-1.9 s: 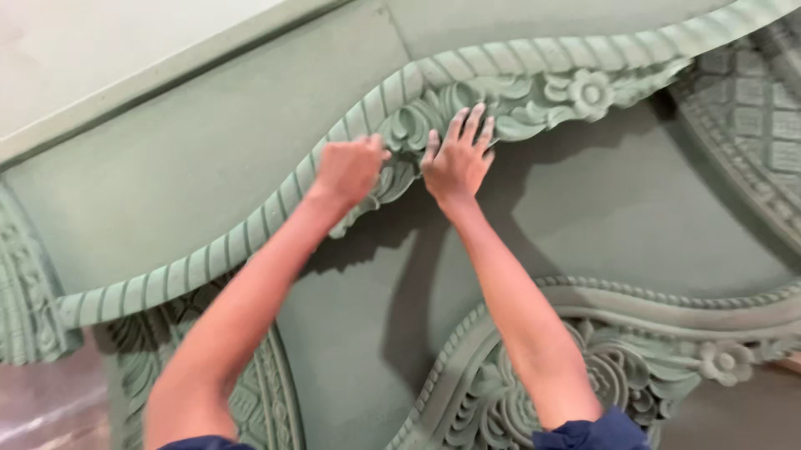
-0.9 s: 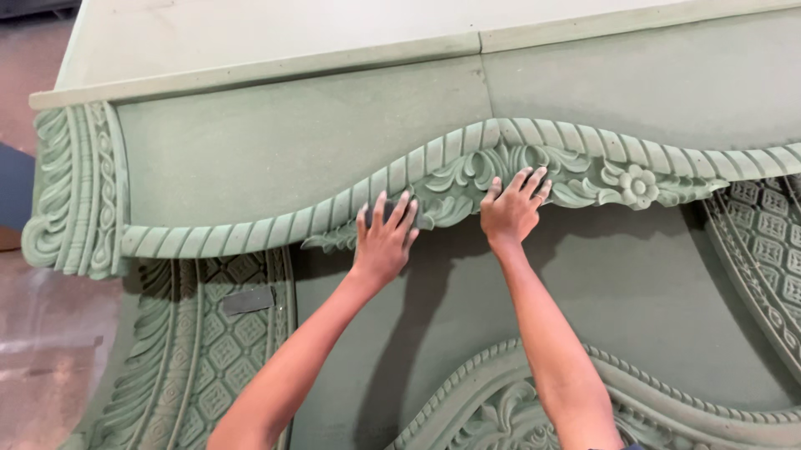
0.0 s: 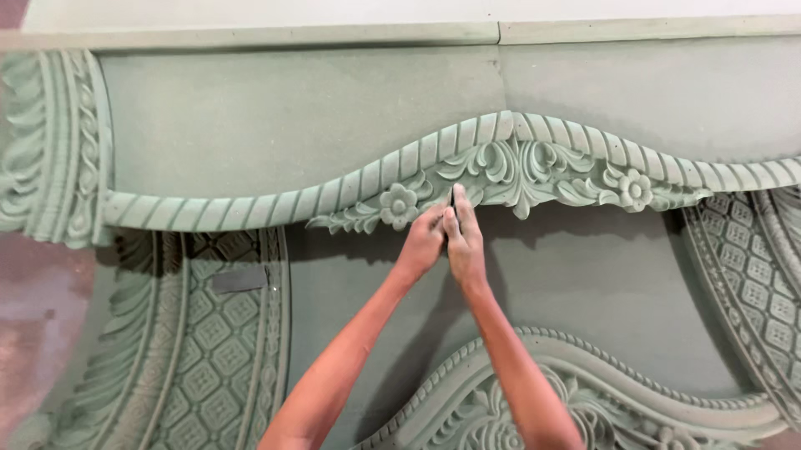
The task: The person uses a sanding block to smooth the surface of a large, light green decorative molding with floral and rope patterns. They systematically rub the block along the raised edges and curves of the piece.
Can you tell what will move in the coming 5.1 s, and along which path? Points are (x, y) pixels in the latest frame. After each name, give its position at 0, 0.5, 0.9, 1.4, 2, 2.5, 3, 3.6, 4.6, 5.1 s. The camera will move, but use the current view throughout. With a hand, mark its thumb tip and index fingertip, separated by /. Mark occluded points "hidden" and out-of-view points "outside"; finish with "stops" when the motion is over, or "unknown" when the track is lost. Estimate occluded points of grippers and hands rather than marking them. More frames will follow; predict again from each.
small dark gray sandpaper piece: (452, 204) (453, 172) (443, 162) (443, 166) (450, 182) (440, 165) (451, 174) (461, 192) (458, 196) (493, 199)
dark folded sandpaper piece: (446, 215) (420, 207) (402, 201) hidden hidden hidden hidden hidden hidden (403, 148)
left hand: (450, 212)/(457, 201) (407, 152)/(396, 139) (407, 147)/(379, 117) (407, 145)/(379, 116) (411, 148)/(381, 119) (407, 147)/(377, 117) (411, 147)/(383, 119) (413, 148)/(385, 119) (410, 152)/(385, 125) (414, 151)/(389, 125)
right hand: (451, 208)/(462, 184) (443, 174)/(461, 157) (431, 163)/(454, 168) (427, 164)/(446, 166) (429, 174)/(447, 168) (429, 169)/(445, 171) (442, 180)/(455, 180) (445, 177)/(466, 183) (459, 229)/(447, 187) (472, 228)/(463, 185)

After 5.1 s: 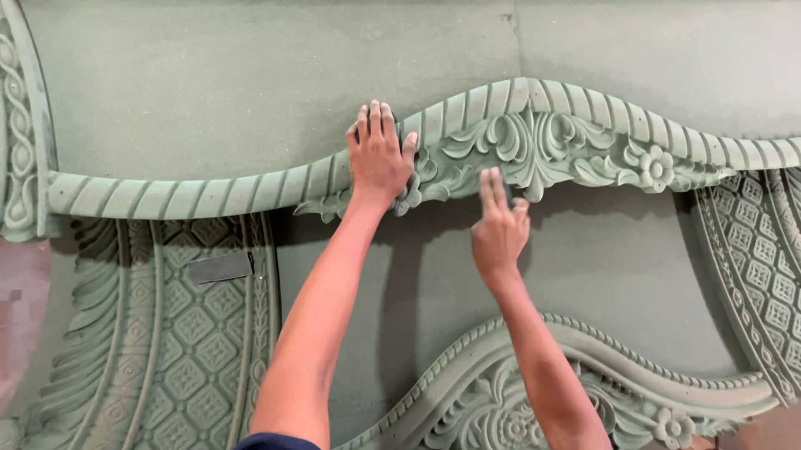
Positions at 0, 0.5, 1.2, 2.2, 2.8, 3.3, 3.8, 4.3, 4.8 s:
small dark gray sandpaper piece: (502, 193) (491, 186) (496, 177) (459, 206) (441, 207) (432, 193) (446, 197) (448, 189) (457, 195)
right hand: (477, 224)/(469, 176) (486, 212)/(468, 180) (489, 195)/(471, 177) (462, 211)/(447, 196) (424, 239)/(428, 189) (422, 231)/(434, 183) (430, 223)/(438, 184) (461, 217)/(437, 172) (481, 218)/(443, 175)

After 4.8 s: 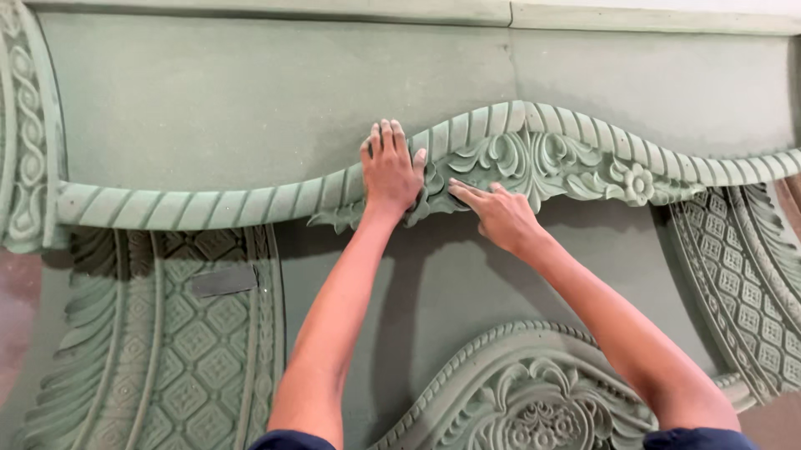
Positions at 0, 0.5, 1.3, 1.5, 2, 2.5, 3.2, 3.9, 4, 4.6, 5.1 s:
small dark gray sandpaper piece: (461, 195) (455, 197) (441, 174) (438, 197) (434, 195) (411, 191) (410, 172) (407, 166) (411, 188) (420, 176) (407, 204)
left hand: (417, 145)/(387, 113) (414, 143)/(383, 112) (411, 142)/(382, 111) (411, 144)/(383, 114) (405, 141)/(382, 109) (397, 140)/(404, 136) (392, 154)/(391, 128) (395, 159)/(390, 129) stops
right hand: (484, 217)/(448, 175) (474, 222)/(445, 179) (448, 165)/(435, 162) (445, 180)/(432, 175) (437, 188)/(432, 177) (402, 195)/(422, 175) (407, 183)/(410, 161) (409, 182)/(409, 159) (409, 197)/(406, 173) (423, 199)/(420, 169) (395, 212)/(405, 181)

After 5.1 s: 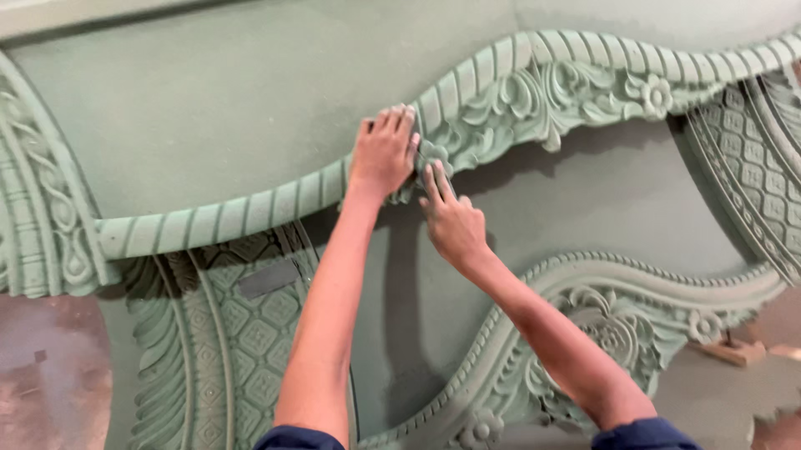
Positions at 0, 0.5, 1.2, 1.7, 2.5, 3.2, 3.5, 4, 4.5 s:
small dark gray sandpaper piece: (441, 179) (424, 154) (413, 188) (442, 190) (448, 183) (450, 171) (445, 176) (444, 167) (429, 146)
left hand: (417, 137)/(410, 109) (392, 116)/(386, 96) (398, 122)/(390, 101) (402, 129)/(390, 101) (402, 130)/(388, 97) (403, 130)/(385, 97) (402, 122)/(383, 89) (397, 124)/(378, 92) (398, 126)/(377, 92)
right hand: (430, 190)/(434, 156) (413, 182)/(421, 152) (404, 210)/(418, 171) (446, 214)/(432, 170) (445, 204)/(436, 159) (456, 197)/(429, 157) (451, 200)/(427, 154) (432, 160)/(453, 168) (424, 153)/(449, 156)

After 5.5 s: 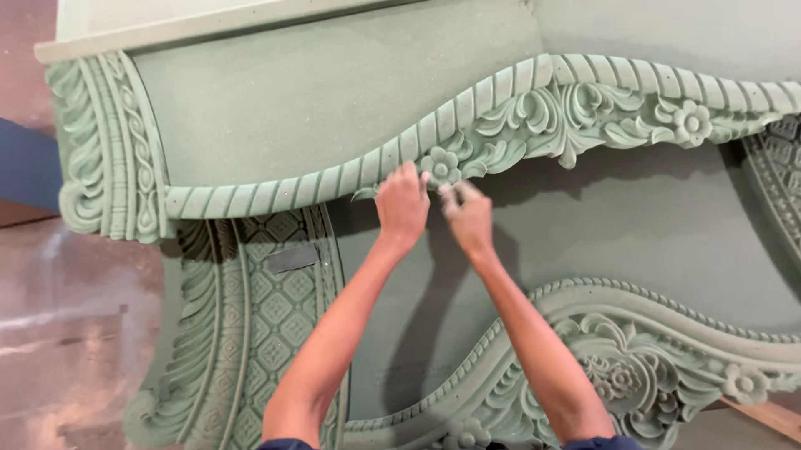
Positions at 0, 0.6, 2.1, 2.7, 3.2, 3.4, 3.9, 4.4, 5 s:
small dark gray sandpaper piece: (427, 184) (433, 163) (392, 188) (394, 188) (386, 201) (383, 206) (375, 218) (349, 193) (361, 235)
left hand: (426, 176)/(414, 179) (432, 163)/(426, 159) (421, 230)/(414, 171) (401, 213)/(412, 180) (383, 224)/(392, 196) (383, 219)/(387, 191) (384, 248)/(388, 213) (355, 210)/(364, 171) (361, 256)/(365, 221)
right hand: (445, 188)/(452, 197) (485, 144)/(518, 130) (479, 145)/(516, 122) (470, 147)/(506, 122) (470, 149)/(509, 129) (463, 154)/(505, 131) (461, 153)/(503, 129) (464, 148)/(505, 125) (463, 145)/(504, 124)

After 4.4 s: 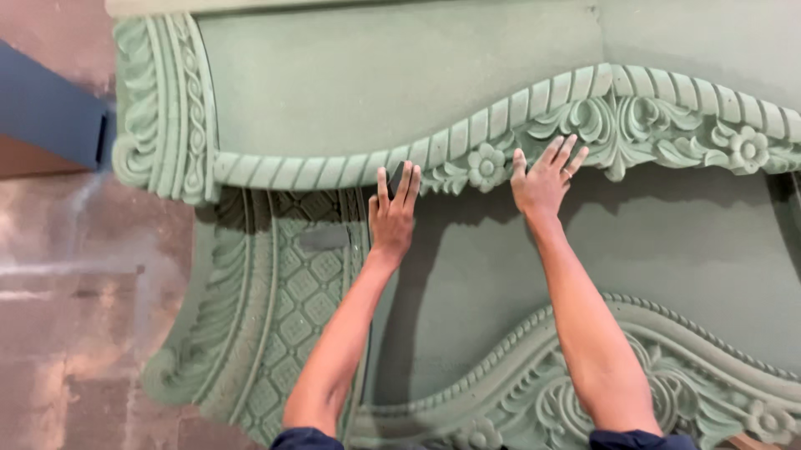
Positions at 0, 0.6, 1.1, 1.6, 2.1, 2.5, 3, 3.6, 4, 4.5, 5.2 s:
small dark gray sandpaper piece: (397, 179) (401, 223) (403, 224) (410, 197) (404, 186) (392, 228) (389, 192) (401, 173) (403, 178) (409, 178) (429, 184)
left hand: (400, 197)/(415, 159) (397, 244)/(406, 209) (383, 239)/(401, 221) (379, 131)/(380, 118) (390, 138)/(376, 108) (388, 139)/(374, 107) (386, 134)/(377, 109) (388, 140)/(378, 112) (389, 142)/(378, 114) (391, 144)/(379, 114) (396, 147)/(379, 112)
right hand: (519, 149)/(567, 131) (519, 146)/(567, 130) (399, 238)/(412, 208) (393, 210)/(402, 181) (386, 201)/(406, 171) (378, 229)/(390, 209) (381, 212)/(398, 191) (413, 203)/(422, 183) (414, 206)/(419, 183) (400, 195)/(411, 174) (417, 191)/(428, 175)

